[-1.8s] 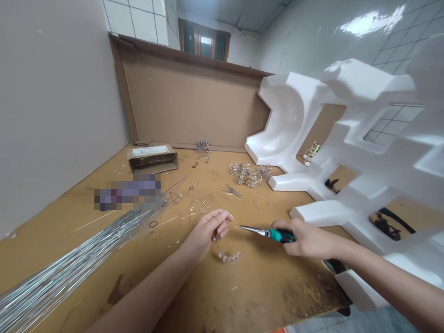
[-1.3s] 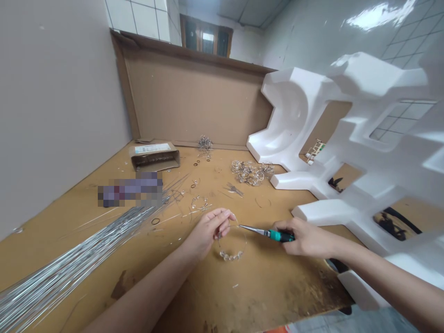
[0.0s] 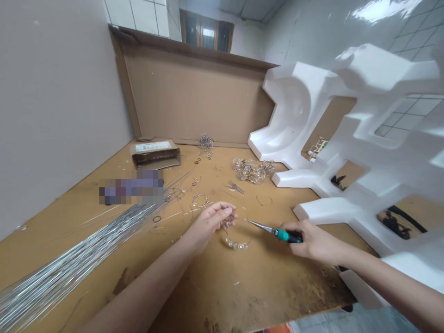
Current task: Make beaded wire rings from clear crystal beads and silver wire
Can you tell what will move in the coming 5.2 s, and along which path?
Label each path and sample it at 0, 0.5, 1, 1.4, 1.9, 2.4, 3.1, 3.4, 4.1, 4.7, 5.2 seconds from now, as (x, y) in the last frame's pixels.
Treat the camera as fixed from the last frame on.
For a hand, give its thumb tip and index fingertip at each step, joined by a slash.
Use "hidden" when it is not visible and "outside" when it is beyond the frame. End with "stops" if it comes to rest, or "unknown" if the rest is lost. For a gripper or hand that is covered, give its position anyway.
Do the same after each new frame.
teal-handled needle-nose pliers: (283, 235) (288, 235) (285, 236) (280, 235) (273, 230) (279, 227) (278, 229) (277, 230) (277, 232) (276, 233) (280, 230)
wire ring with clear crystal beads: (237, 232) (240, 229) (233, 227) (232, 229) (233, 230) (238, 221) (238, 226) (238, 226) (242, 226) (243, 231) (235, 224)
left hand: (233, 210)/(235, 211) (239, 218)/(235, 219) (235, 211)/(233, 221) (237, 214)/(234, 224) (239, 215)/(236, 225) (243, 221)/(239, 223) (243, 222)/(240, 223) (242, 221)/(239, 223) (242, 221)/(241, 223) (246, 222)/(243, 226) (232, 212)/(233, 214)
right hand: (293, 248)/(290, 246) (299, 247)/(295, 245) (296, 249)/(289, 245) (291, 246)/(281, 234) (279, 236)/(271, 222) (282, 231)/(280, 220) (283, 236)/(279, 222) (281, 237)/(277, 225) (283, 238)/(280, 225) (280, 239)/(279, 231) (280, 234)/(281, 229)

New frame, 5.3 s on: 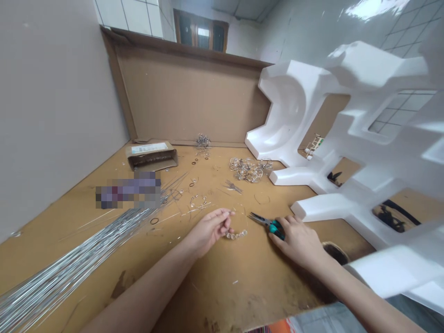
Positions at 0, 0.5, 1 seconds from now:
wire ring with clear crystal beads: (236, 225) (239, 228) (242, 210)
left hand: (231, 213)/(233, 215) (235, 216)/(238, 220) (241, 196)/(234, 201)
right hand: (275, 231)/(277, 226) (249, 217)/(244, 218) (246, 196)/(244, 207)

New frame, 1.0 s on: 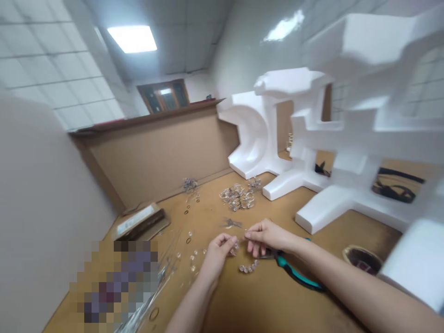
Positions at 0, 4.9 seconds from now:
right hand: (242, 237)/(247, 248) (281, 266)/(271, 259)

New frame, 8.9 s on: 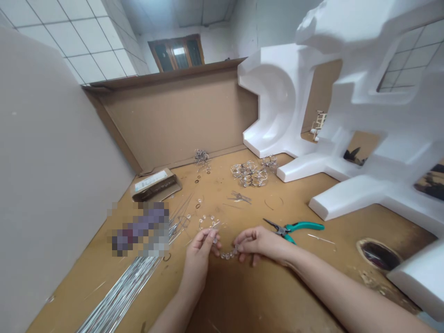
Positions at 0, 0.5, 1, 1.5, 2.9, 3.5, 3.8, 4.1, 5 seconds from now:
teal-handled needle-nose pliers: (288, 231) (288, 231) (288, 231) (288, 231) (291, 235) (294, 234) (292, 232) (278, 252) (273, 259)
wire ring with clear crystal beads: (226, 245) (235, 252) (234, 253) (233, 250) (224, 261) (220, 270) stops
left hand: (217, 231)/(218, 234) (227, 236)/(229, 242) (223, 233)/(227, 240) (222, 233)/(227, 239) (220, 236)/(226, 247) (217, 247)/(222, 253) (218, 248)/(223, 251) stops
right hand: (238, 249)/(235, 246) (239, 239)/(239, 237) (239, 240)/(239, 236) (239, 238)/(240, 235) (271, 237)/(269, 219) (309, 251)/(295, 231) (304, 249)/(297, 245) (302, 268)/(289, 262) (293, 270)/(288, 268)

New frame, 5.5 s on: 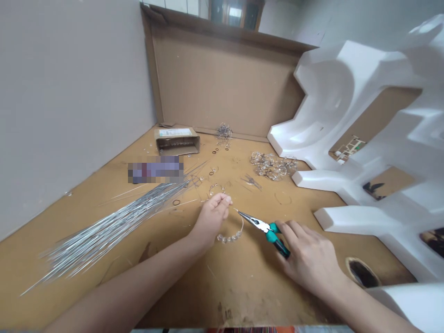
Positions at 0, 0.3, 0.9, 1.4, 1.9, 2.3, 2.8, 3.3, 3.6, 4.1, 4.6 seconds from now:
teal-handled needle-nose pliers: (273, 233) (275, 229) (277, 219) (277, 219) (277, 219) (277, 219) (277, 219) (277, 219) (277, 219) (274, 223) (276, 225)
wire ring with clear crystal beads: (230, 226) (230, 226) (232, 223) (231, 226) (236, 230) (241, 227) (243, 223) (236, 231) (235, 232) (232, 232) (233, 235)
left hand: (231, 197)/(231, 205) (233, 199)/(234, 206) (233, 202)/(233, 208) (230, 198)/(230, 205) (238, 207)/(237, 212) (239, 209)/(240, 215) (239, 211)/(241, 217) (239, 202)/(241, 211) (237, 200)/(239, 209) (237, 200)/(240, 208) (242, 210)/(242, 209)
right hand: (279, 242)/(276, 230) (278, 237)/(273, 223) (241, 218)/(236, 225) (237, 241)/(232, 234) (244, 218)/(240, 226) (243, 218)/(240, 225) (250, 218)/(245, 216) (249, 221)/(243, 223) (245, 223)/(241, 226) (279, 233)/(274, 211) (286, 243)/(271, 217)

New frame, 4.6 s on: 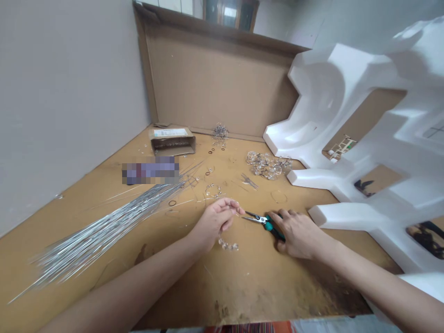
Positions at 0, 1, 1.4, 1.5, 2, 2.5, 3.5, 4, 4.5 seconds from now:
teal-handled needle-nose pliers: (271, 223) (282, 229) (279, 225) (278, 225) (273, 228) (273, 228) (277, 237) stops
wire ring with clear crystal beads: (230, 234) (220, 229) (227, 231) (228, 230) (227, 231) (227, 232) (230, 230) stops
right hand: (281, 240)/(267, 215) (300, 242)/(277, 241) (294, 242)/(280, 225) (293, 242)/(279, 225) (286, 243)/(274, 227) (285, 241)/(274, 227) (290, 253)/(280, 247) (289, 256)/(273, 241) (286, 257)/(277, 250)

